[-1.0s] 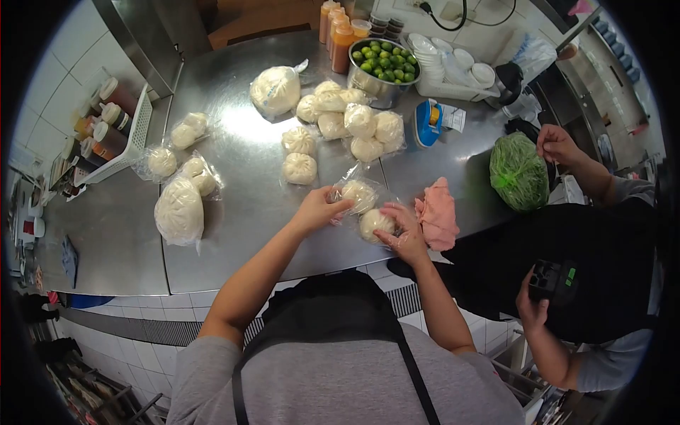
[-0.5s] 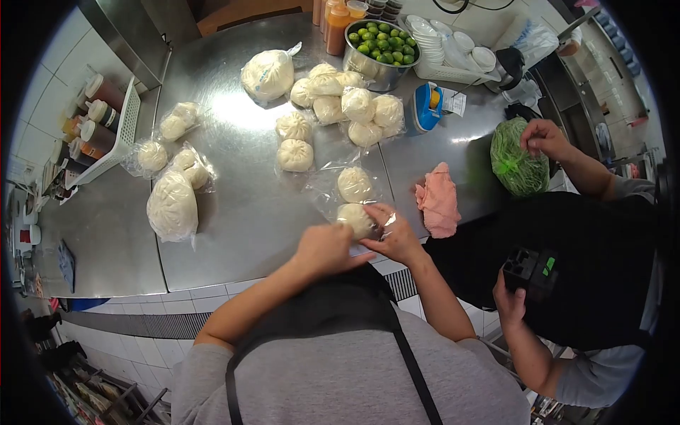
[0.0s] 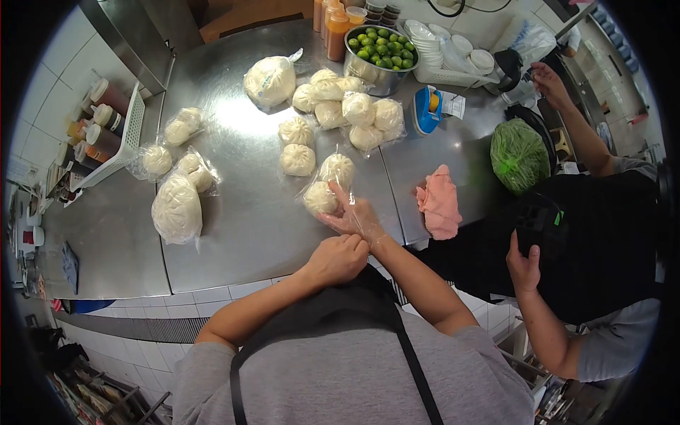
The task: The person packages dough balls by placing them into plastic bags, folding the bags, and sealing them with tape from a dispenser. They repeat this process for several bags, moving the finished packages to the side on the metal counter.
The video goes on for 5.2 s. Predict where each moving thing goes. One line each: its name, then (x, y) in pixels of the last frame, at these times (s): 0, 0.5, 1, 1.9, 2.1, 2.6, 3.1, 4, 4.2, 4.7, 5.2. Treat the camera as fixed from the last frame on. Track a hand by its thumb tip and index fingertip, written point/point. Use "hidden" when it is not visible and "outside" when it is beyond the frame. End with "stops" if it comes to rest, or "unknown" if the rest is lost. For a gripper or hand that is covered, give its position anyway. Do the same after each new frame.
clear plastic bag with two dough balls: (330, 189) (334, 184) (339, 181) (363, 199) (352, 201) (346, 200) (344, 213) (345, 208) (344, 200) stops
left hand: (362, 254)/(357, 251) (364, 200)/(363, 176) (380, 194)/(379, 189) (341, 175)/(350, 173) (323, 162)/(337, 166) (334, 206)/(341, 191) (324, 222)/(339, 203) (319, 253)/(334, 239) (317, 241)/(329, 225) (311, 206)/(310, 192) (318, 202)/(318, 196)
right hand: (320, 217)/(330, 184) (354, 235)/(349, 212) (360, 231)/(362, 227) (392, 166)/(396, 147) (368, 204)/(368, 178) (359, 206)/(360, 182) (368, 219)/(348, 196) (375, 249)/(367, 240) (381, 237)/(379, 232) (381, 220)/(380, 206) (377, 201)/(375, 198)

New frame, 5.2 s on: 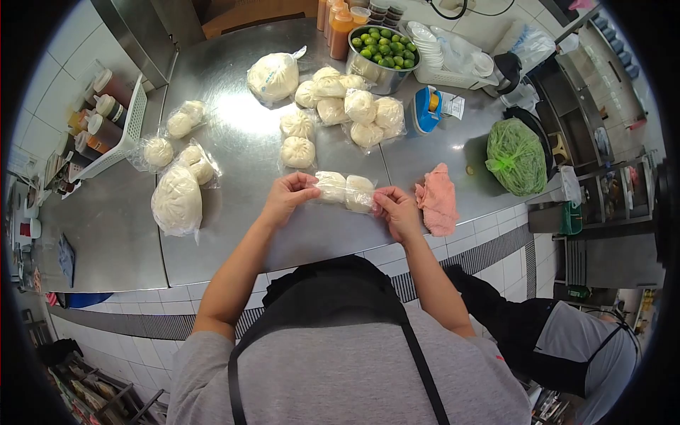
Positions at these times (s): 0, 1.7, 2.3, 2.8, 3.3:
clear plastic bag with two dough balls: (345, 191) hidden (328, 195) (327, 195) (321, 198)
piece of clear tape: hidden hidden (424, 132) (338, 188) hidden
right hand: (377, 196)/(375, 193) (437, 123)/(437, 123) (427, 125)/(424, 128) (339, 180)/(342, 181) (320, 204)/(325, 193)

